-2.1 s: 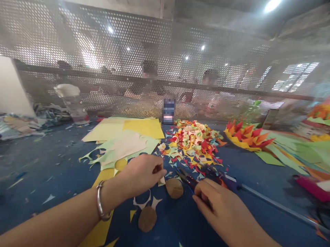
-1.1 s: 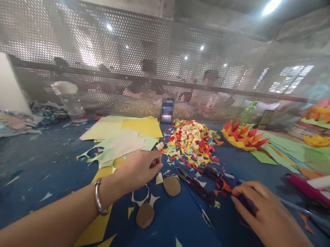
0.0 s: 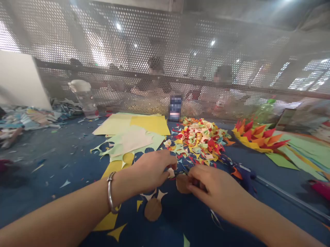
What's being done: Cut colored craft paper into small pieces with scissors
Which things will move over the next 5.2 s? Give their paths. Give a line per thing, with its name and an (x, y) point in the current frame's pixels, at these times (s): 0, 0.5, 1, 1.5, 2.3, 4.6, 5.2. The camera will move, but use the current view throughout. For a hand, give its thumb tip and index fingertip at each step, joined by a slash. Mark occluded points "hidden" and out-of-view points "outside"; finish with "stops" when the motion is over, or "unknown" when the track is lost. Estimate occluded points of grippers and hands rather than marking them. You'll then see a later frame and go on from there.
long yellow paper strip: (109, 192) (109, 192) (109, 192) (109, 192) (109, 192) (109, 192) (128, 190)
white ring-shaped paper scrap: (148, 195) (150, 190) (158, 172) hidden hidden hidden hidden
left hand: (167, 171)/(174, 171) (152, 179)/(157, 176) (162, 160)/(160, 163) (171, 140)/(174, 139) (105, 204)/(130, 202) (79, 231)/(119, 187) (126, 176)/(130, 164)
right hand: (193, 185)/(192, 187) (185, 189)/(182, 186) (187, 195)/(185, 194) (187, 198)/(185, 196) (185, 197)/(183, 196) stops

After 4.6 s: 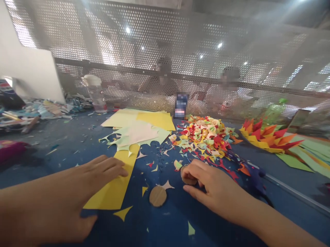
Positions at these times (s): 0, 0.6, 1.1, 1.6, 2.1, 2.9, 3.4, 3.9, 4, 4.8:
dark-handled scissors: hidden hidden hidden hidden (199, 169) (204, 155) (196, 160) (192, 163) stops
long yellow paper strip: (115, 178) (135, 173) (177, 169) (158, 203) (137, 175) (145, 191) (151, 190) (153, 191) stops
left hand: (88, 206)/(125, 171) (133, 159)/(137, 149) (163, 170)/(172, 171) (173, 173)/(172, 174) (154, 155)/(157, 154) (168, 166)/(168, 161) (173, 159)/(174, 165) (177, 164)/(177, 172) stops
right hand: (189, 186)/(189, 185) (188, 185)/(187, 184) (193, 157)/(190, 168) (186, 167)/(187, 173) (205, 176)/(209, 178) (207, 162)/(211, 169) (196, 161)/(196, 168) (194, 166)/(196, 174) stops

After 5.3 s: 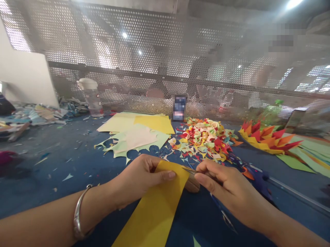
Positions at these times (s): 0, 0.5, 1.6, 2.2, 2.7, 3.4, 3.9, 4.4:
long yellow paper strip: (156, 205) (159, 206) (162, 205) (161, 207) (163, 207) (164, 206) (168, 207) (168, 208)
left hand: (179, 175)/(181, 182) (180, 176)/(181, 184) (182, 179)/(184, 186) (182, 180)/(184, 187) (183, 183)/(186, 189) (183, 180)/(186, 186) (183, 183)/(188, 189) (185, 185)/(187, 193)
right hand: (196, 175)/(202, 185) (196, 176)/(204, 188) (196, 176)/(202, 188) (195, 178)/(202, 190) (195, 178)/(203, 191) (195, 178)/(202, 192) (194, 177)/(202, 191) (194, 181)/(203, 193)

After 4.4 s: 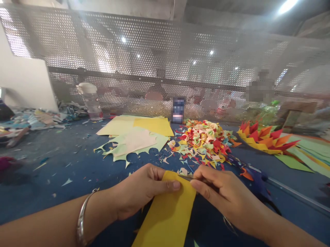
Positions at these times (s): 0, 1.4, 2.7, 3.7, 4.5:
long yellow paper strip: (168, 211) (169, 210) (174, 210) (177, 211) (176, 214)

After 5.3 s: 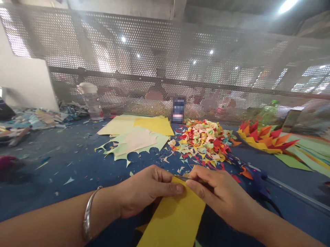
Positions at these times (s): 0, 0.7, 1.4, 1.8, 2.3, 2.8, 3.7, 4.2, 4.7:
dark-handled scissors: (188, 179) (205, 162) (206, 172) (204, 173) (204, 173) hidden hidden hidden hidden
long yellow paper strip: (174, 213) (126, 183) (130, 181) stops
thin yellow paper sliver: hidden (180, 180) (185, 180) (181, 163) (190, 168) (196, 179) stops
left hand: (189, 188)/(184, 201) (151, 152)/(153, 155) (183, 183)/(182, 182) (181, 164)/(181, 169) (185, 169)/(192, 170) (192, 186)/(198, 185) (201, 188)/(193, 184) (203, 188)/(193, 184) (202, 189)/(193, 187)
right hand: (189, 183)/(195, 194) (201, 164)/(210, 174) (201, 173)/(209, 179) (202, 176)/(208, 179) (202, 175)/(203, 170) (204, 183)/(202, 187) (199, 182)/(199, 185) stops

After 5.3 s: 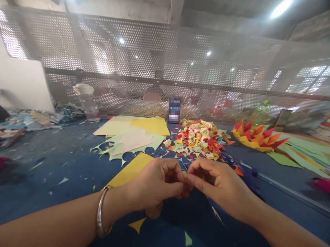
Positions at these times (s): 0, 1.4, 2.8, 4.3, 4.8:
left hand: (189, 188)/(184, 184) (193, 183)/(187, 179) (193, 187)/(189, 185) (194, 183)/(187, 187) (193, 183)/(188, 186)

